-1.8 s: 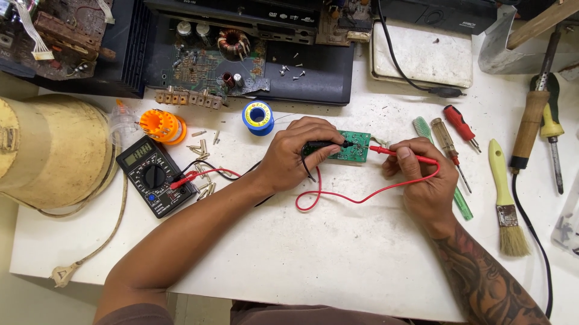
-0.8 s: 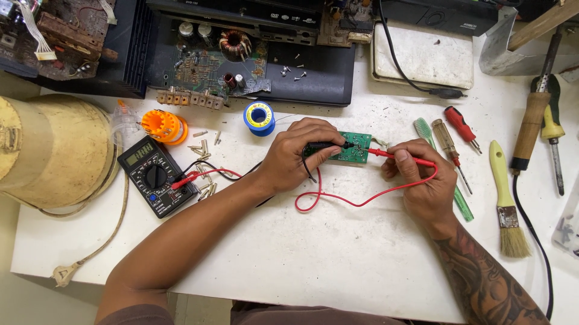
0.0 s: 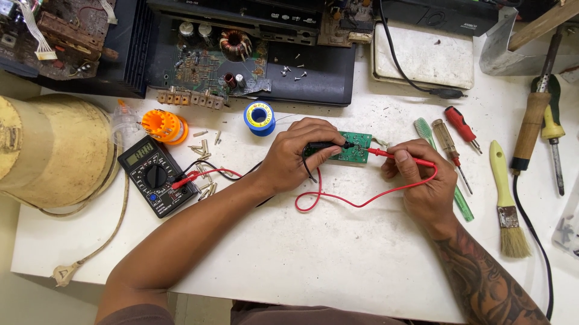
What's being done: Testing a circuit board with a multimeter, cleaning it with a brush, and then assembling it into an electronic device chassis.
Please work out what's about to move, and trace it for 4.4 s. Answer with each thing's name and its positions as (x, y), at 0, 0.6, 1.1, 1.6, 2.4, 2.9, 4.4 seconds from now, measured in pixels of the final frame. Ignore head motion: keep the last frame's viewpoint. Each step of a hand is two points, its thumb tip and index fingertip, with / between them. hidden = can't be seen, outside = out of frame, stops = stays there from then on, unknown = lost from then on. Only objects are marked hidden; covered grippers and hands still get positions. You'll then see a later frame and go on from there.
right hand: (400, 152)/(389, 153) (395, 151)/(385, 154) (394, 153)/(384, 155) (392, 153)/(384, 156) (399, 152)/(389, 153) (392, 164)/(396, 160) (391, 165)/(395, 162)

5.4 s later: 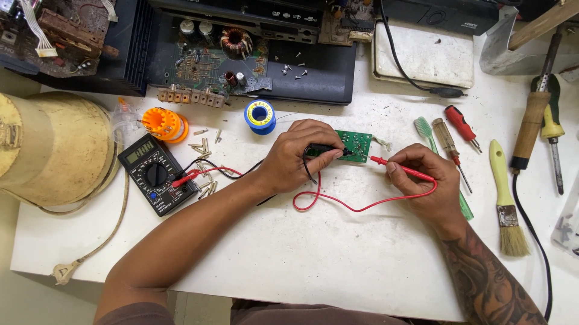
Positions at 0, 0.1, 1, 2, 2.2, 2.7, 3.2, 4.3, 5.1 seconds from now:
red multimeter probe: (400, 168) (400, 168) (387, 171) stops
black multimeter probe: (327, 151) (327, 150) (322, 146) (321, 146) (321, 146) (321, 147) (321, 147) (319, 145) (315, 143)
left hand: (339, 150)/(344, 146) (339, 150)/(344, 146) (331, 146)/(336, 142) (331, 147)/(335, 143) (331, 147)/(334, 143) (331, 147)/(335, 143) (331, 148)/(335, 143) (332, 147)/(335, 143) (325, 143)/(327, 142)
right hand: (390, 166)/(395, 164) (390, 166)/(396, 163) (377, 170)/(379, 163) (375, 169)/(377, 164) (375, 170)/(376, 165) (376, 169)/(377, 165) (378, 169)/(378, 165) (376, 169)/(377, 166) (376, 168)/(376, 161)

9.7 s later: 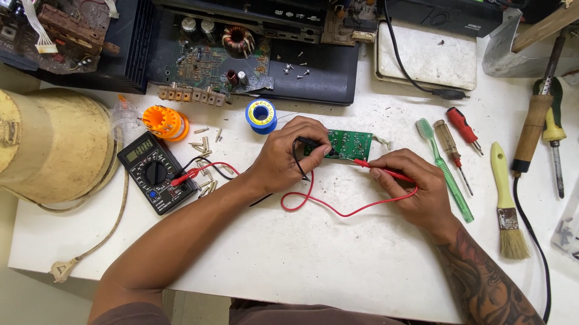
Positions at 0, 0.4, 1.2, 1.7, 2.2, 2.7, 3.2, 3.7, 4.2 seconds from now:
red multimeter probe: (383, 171) (384, 172) (386, 172) (385, 173) (384, 179) (386, 178) (403, 164) (415, 161) (400, 145)
black multimeter probe: (315, 145) (316, 146) (317, 146) (316, 147) (316, 149) (317, 148) (313, 140) (318, 132) (327, 141)
left hand: (327, 146)/(330, 144) (327, 147)/(330, 144) (328, 148)/(328, 145) (327, 148)/(327, 146) (328, 148)/(328, 147) (328, 150)/(328, 147) (326, 144)/(329, 138) (329, 139)/(330, 128) (336, 145)/(341, 136)
right hand: (374, 170)/(374, 164) (375, 171)/(374, 165) (374, 170)/(374, 164) (375, 174)/(373, 167) (375, 178)/(373, 170) (377, 177)/(375, 170) (396, 163)/(392, 152) (405, 157)/(397, 143) (380, 152)/(387, 131)

